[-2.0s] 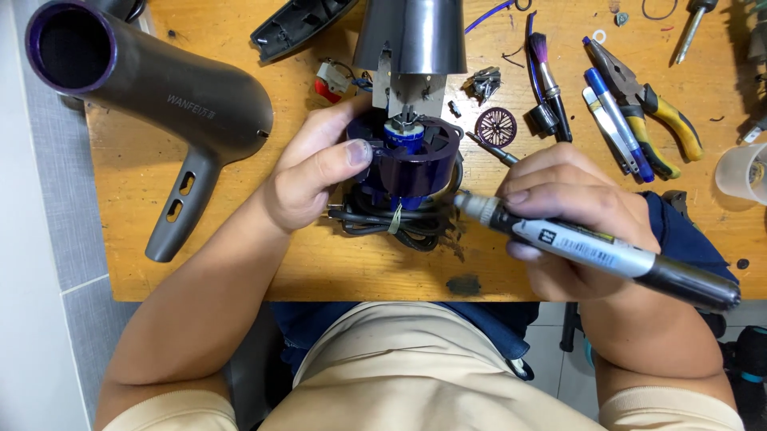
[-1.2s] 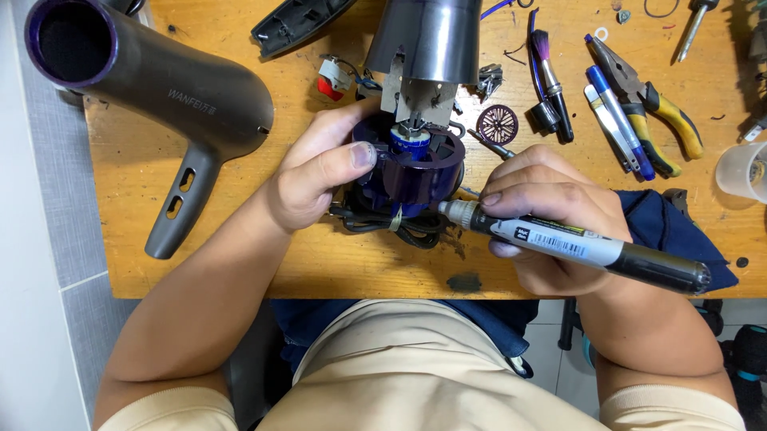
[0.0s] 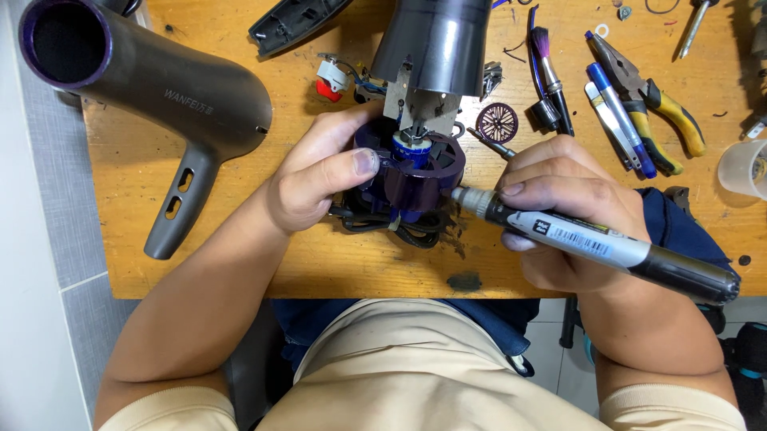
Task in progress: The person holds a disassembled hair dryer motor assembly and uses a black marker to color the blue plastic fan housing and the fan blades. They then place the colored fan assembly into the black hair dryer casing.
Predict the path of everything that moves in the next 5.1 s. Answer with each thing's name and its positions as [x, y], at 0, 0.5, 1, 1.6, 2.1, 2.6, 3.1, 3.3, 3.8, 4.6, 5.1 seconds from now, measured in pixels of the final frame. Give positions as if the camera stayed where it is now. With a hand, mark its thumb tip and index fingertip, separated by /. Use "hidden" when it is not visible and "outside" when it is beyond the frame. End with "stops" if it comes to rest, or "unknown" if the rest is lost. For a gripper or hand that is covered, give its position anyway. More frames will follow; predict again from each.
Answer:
black marker with grey label: [593, 243] [598, 222] [540, 211] [541, 195] [546, 196] [611, 272] [574, 275] [572, 276] [575, 275] [614, 252] [612, 249]
hair dryer motor assembly with blue fan housing: [416, 132] [415, 130] [439, 125] [451, 109] [438, 113] [440, 116] [442, 117] [442, 118] [444, 117] [451, 127] [442, 119]
left hand: [373, 157]/[427, 118] [364, 158]/[417, 109] [374, 155]/[413, 114] [430, 224]/[428, 121] [417, 196]/[420, 131] [419, 193]/[428, 132] [415, 189]/[432, 132] [413, 190]/[432, 133] [412, 187]/[433, 133] [419, 189]/[437, 142] [419, 190]/[432, 133]
right hand: [505, 230]/[516, 195] [546, 204]/[571, 185] [480, 210]/[520, 212] [503, 194]/[517, 192] [490, 198]/[530, 194] [529, 258]/[532, 211] [496, 255]/[499, 204] [489, 251]/[497, 203] [483, 235]/[507, 199] [520, 219]/[547, 171] [521, 226]/[544, 174]

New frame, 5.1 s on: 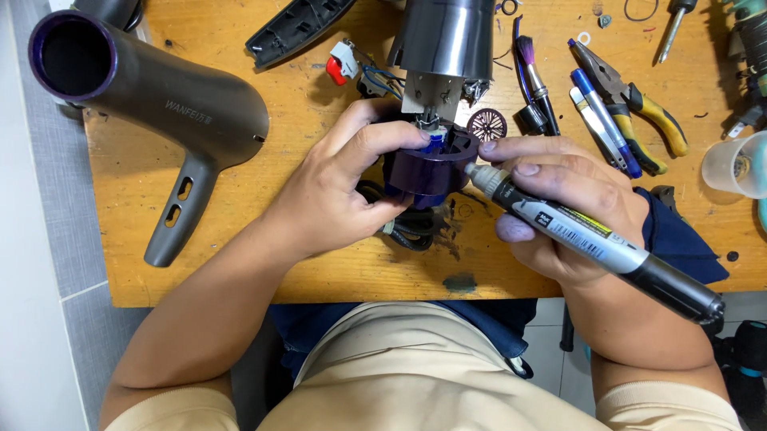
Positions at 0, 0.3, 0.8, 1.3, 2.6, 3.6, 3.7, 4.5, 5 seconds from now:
black marker with grey label: [591, 241] [580, 248] [555, 266] [573, 266] [576, 262] [596, 247] [594, 250] [647, 179] [589, 247]
right hand: [506, 222]/[526, 173] [493, 219]/[516, 178] [473, 239]/[485, 202] [484, 237]/[494, 201] [488, 231]/[507, 193] [514, 228]/[528, 181] [512, 228]/[528, 182] [610, 200]/[601, 152] [510, 237]/[521, 186]

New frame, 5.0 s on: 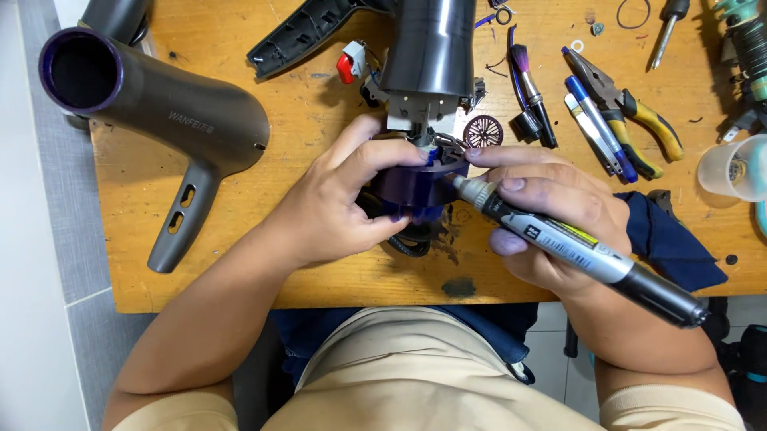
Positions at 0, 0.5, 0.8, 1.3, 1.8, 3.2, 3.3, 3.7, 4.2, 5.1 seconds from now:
black marker with grey label: [578, 250] [556, 261] [550, 270] [591, 234] [578, 246] [548, 278] [547, 261] [600, 226] [572, 247] [600, 225]
right hand: [501, 241]/[511, 191] [477, 234]/[492, 195] [477, 246]/[480, 207] [513, 237]/[516, 181] [497, 233]/[511, 183] [474, 258]/[473, 215] [480, 256]/[473, 214] [522, 231]/[523, 179] [492, 237]/[499, 186] [521, 228]/[515, 177]

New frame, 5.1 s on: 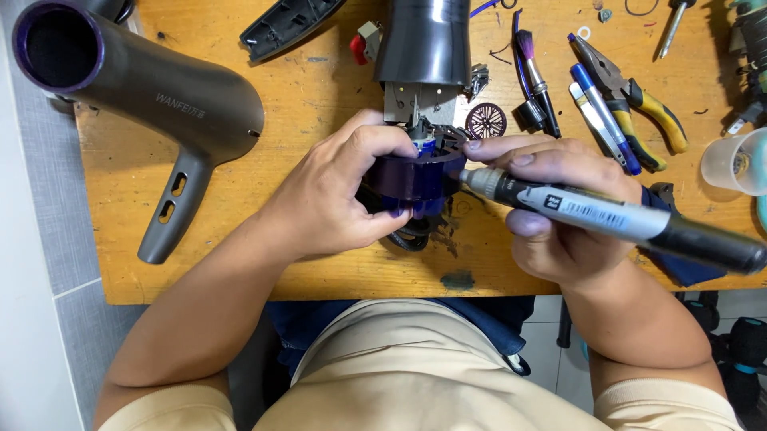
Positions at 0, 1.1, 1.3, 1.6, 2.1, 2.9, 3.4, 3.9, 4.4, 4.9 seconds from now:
black marker with grey label: [608, 217] [551, 244] [618, 204] [608, 221] [586, 244] [620, 212] [590, 240] [583, 261] [528, 203] [514, 206]
left hand: [407, 208]/[409, 150] [405, 211]/[406, 150] [402, 213]/[403, 150] [402, 218]/[405, 158] [404, 216]/[405, 156] [405, 223]/[403, 160] [404, 220]/[401, 159] [403, 219]/[399, 156] [405, 219]/[391, 150] [406, 218]/[405, 151]
right hand: [525, 219]/[520, 167] [488, 242]/[482, 207] [534, 220]/[523, 169] [524, 220]/[525, 167] [498, 234]/[507, 186] [532, 218]/[528, 167] [503, 225]/[515, 179] [496, 249]/[498, 203] [474, 214]/[517, 177] [462, 198]/[499, 190]

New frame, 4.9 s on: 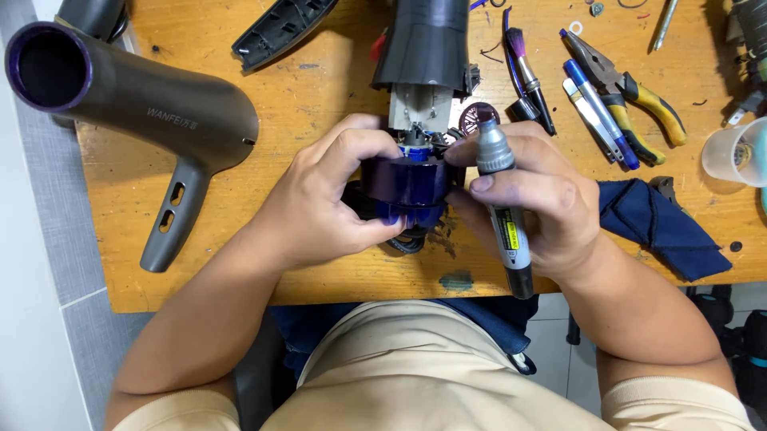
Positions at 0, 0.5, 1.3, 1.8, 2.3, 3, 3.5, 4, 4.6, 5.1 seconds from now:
black marker with grey label: [505, 206] [613, 229] [573, 239] [566, 246] [563, 258] [557, 263] [558, 268] [533, 271] [559, 277] [578, 226]
right hand: [454, 199]/[488, 190] [549, 190]/[558, 168] [484, 225]/[494, 175] [475, 223]/[490, 179] [470, 227]/[487, 187] [466, 229]/[481, 193] [467, 232]/[481, 201] [472, 268]/[462, 218] [474, 253]/[477, 209] [494, 220]/[496, 170]

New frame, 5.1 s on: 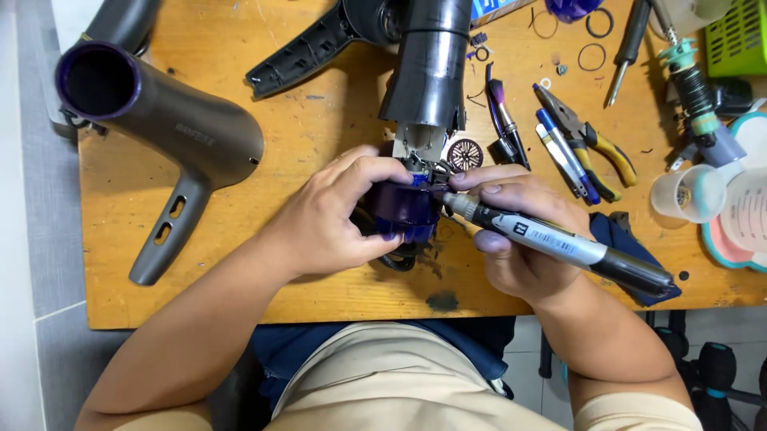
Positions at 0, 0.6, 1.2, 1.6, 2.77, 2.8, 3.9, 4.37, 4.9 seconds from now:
black marker with grey label: [557, 243] [548, 245] [571, 231] [553, 239] [583, 241] [582, 241] [555, 257] [575, 234] [580, 229]
left hand: [400, 234]/[407, 178] [401, 232]/[407, 177] [402, 231]/[409, 176] [391, 241]/[392, 183] [413, 237]/[410, 176] [411, 236]/[410, 176] [413, 216]/[410, 174] stops
right hand: [488, 237]/[488, 195] [478, 241]/[479, 203] [501, 242]/[490, 200] [477, 253]/[465, 217] [510, 233]/[513, 194] [507, 235]/[511, 195] [482, 232]/[502, 208] [517, 229]/[527, 188] [526, 217]/[536, 182]

